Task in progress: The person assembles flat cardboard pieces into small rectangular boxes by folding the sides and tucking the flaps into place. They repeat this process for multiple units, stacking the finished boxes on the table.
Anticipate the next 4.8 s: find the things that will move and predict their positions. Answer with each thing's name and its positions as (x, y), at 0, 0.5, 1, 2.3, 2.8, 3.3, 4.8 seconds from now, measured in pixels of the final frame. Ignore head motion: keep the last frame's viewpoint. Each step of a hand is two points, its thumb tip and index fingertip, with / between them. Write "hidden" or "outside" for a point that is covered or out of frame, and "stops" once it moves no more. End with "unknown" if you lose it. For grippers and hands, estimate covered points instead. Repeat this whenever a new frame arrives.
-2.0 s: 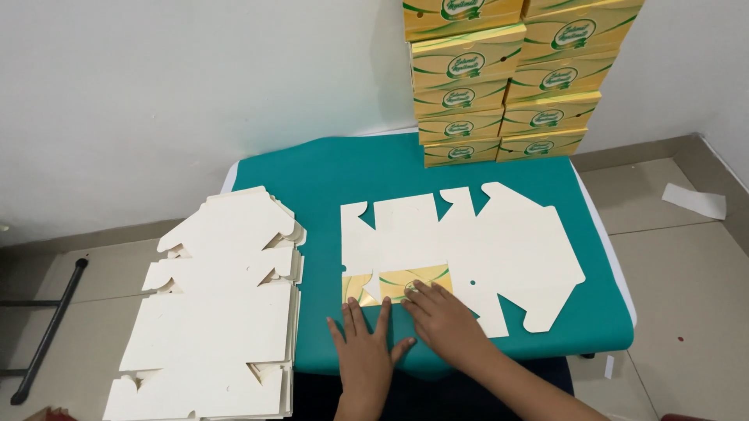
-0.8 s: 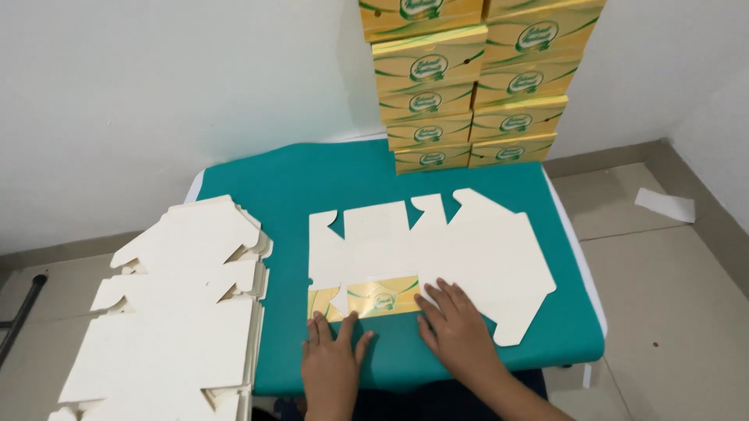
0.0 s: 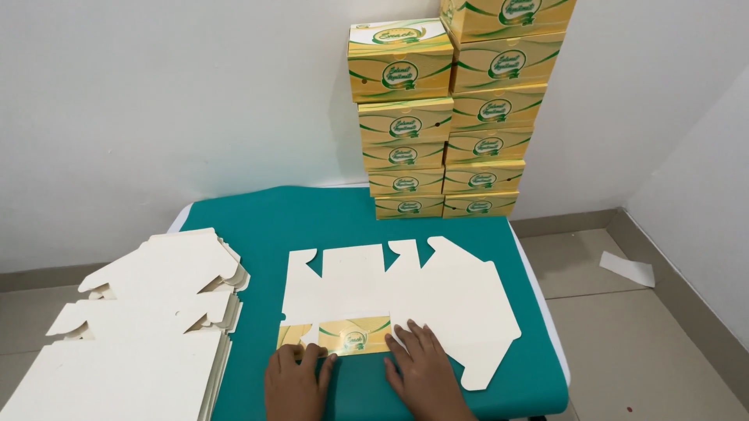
left hand: (333, 357)/(320, 356) (322, 367)/(321, 351) (321, 371)/(324, 346) (336, 370)/(332, 348) (396, 383)/(398, 349) (387, 371)/(385, 353) (387, 374)/(390, 352)
right hand: (384, 362)/(386, 336) (383, 361)/(386, 336) (381, 363)/(384, 339) (380, 366)/(378, 344) (430, 405)/(438, 343) (419, 380)/(418, 355) (421, 399)/(414, 353)

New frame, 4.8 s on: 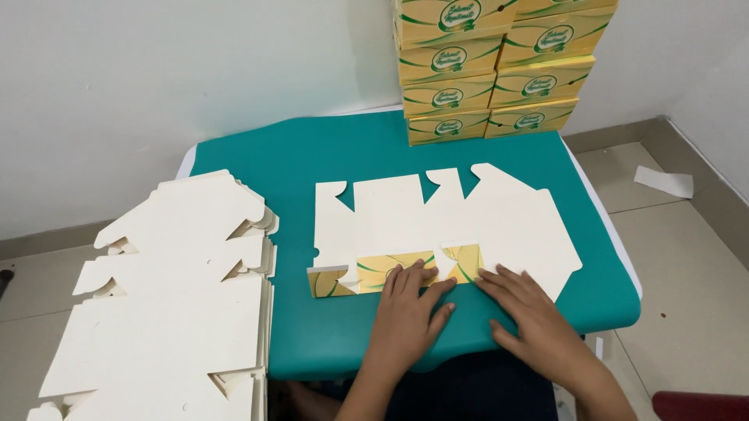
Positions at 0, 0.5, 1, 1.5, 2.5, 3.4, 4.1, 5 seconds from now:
yellow and white cardboard snack box: (440, 232) (438, 231) (439, 231) (440, 234) (437, 230) (449, 280) (415, 257) (426, 244)
left hand: (451, 302)/(451, 281) (451, 304)/(451, 281) (452, 304)/(452, 281) (452, 305)/(452, 282) (454, 304)/(453, 279) (471, 373)/(483, 370) (329, 336)/(283, 300) (336, 310)/(317, 283)
right hand: (485, 324)/(474, 279) (519, 268)/(543, 231) (505, 274)/(505, 252) (522, 264)/(535, 236) (505, 226)/(516, 196) (572, 338)/(540, 264) (393, 350)/(369, 324) (360, 289)/(351, 270)

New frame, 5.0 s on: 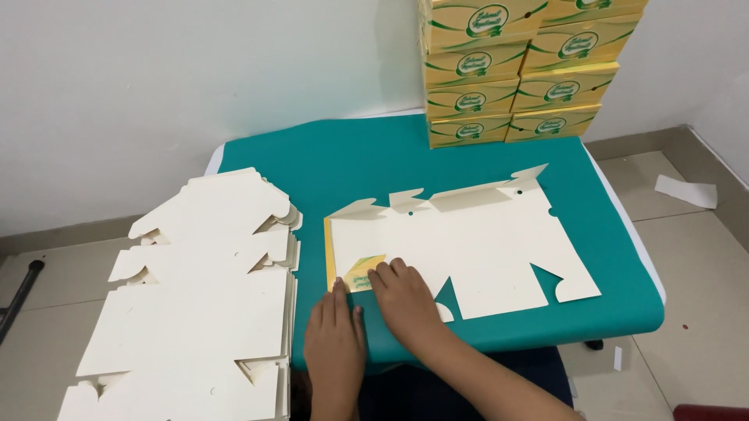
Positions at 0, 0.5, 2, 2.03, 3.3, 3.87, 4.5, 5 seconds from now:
left hand: (357, 307)/(340, 281) (370, 314)/(350, 287) (407, 287)/(404, 264) (407, 287)/(405, 264) (418, 299)/(417, 270) (422, 302)/(414, 271) (426, 300)/(413, 277) (430, 303)/(415, 276)
right hand: (380, 289)/(371, 269) (395, 303)/(390, 289) (442, 281)/(438, 275) (443, 283)/(438, 278) (433, 294)/(423, 278) (487, 329)/(483, 276) (503, 250)/(516, 231) (481, 270)/(478, 259)

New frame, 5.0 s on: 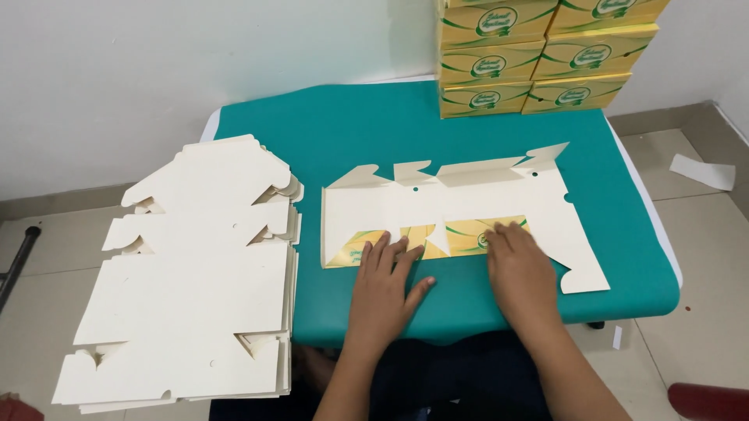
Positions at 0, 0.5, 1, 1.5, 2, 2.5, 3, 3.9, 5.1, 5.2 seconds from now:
yellow and white cardboard snack box: (449, 213) (449, 214) (448, 214) (449, 212) (450, 211) (449, 211) (449, 208) (448, 197) (446, 188) (445, 189)
left hand: (436, 277)/(421, 249) (434, 277)/(419, 250) (434, 278)/(419, 250) (428, 276)/(418, 247) (430, 277)/(420, 247) (428, 276)/(419, 247) (426, 275)/(417, 246) (446, 255)/(438, 207) (488, 226)/(485, 224) (489, 228)/(484, 226)
right hand: (490, 246)/(487, 234) (495, 252)/(496, 247) (468, 264)/(468, 250) (557, 304)/(560, 259) (576, 233)/(603, 197) (568, 225)/(596, 189) (575, 243)/(564, 243) (528, 228)/(518, 218) (525, 221)/(516, 207) (520, 222)/(512, 208)

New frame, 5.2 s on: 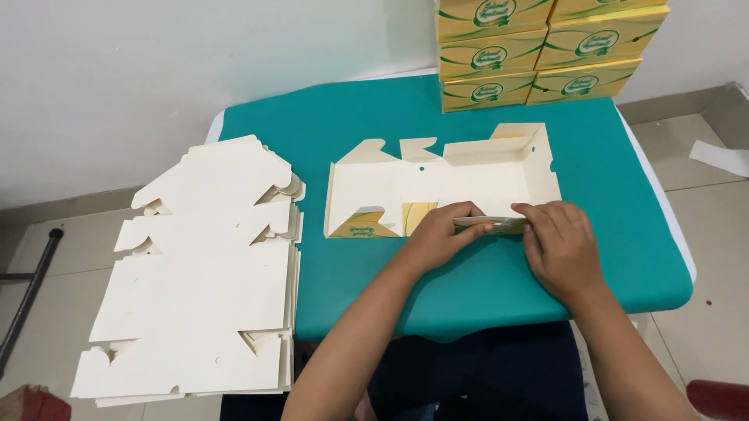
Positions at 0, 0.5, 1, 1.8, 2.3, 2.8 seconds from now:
left hand: (493, 228)/(488, 226) (494, 229)/(492, 224) (474, 227)/(472, 201) (437, 247)/(444, 227) (486, 237)/(498, 218) (492, 233)/(488, 210)
right hand: (525, 221)/(517, 207) (511, 223)/(502, 206) (510, 225)/(505, 207) (513, 228)/(507, 206) stops

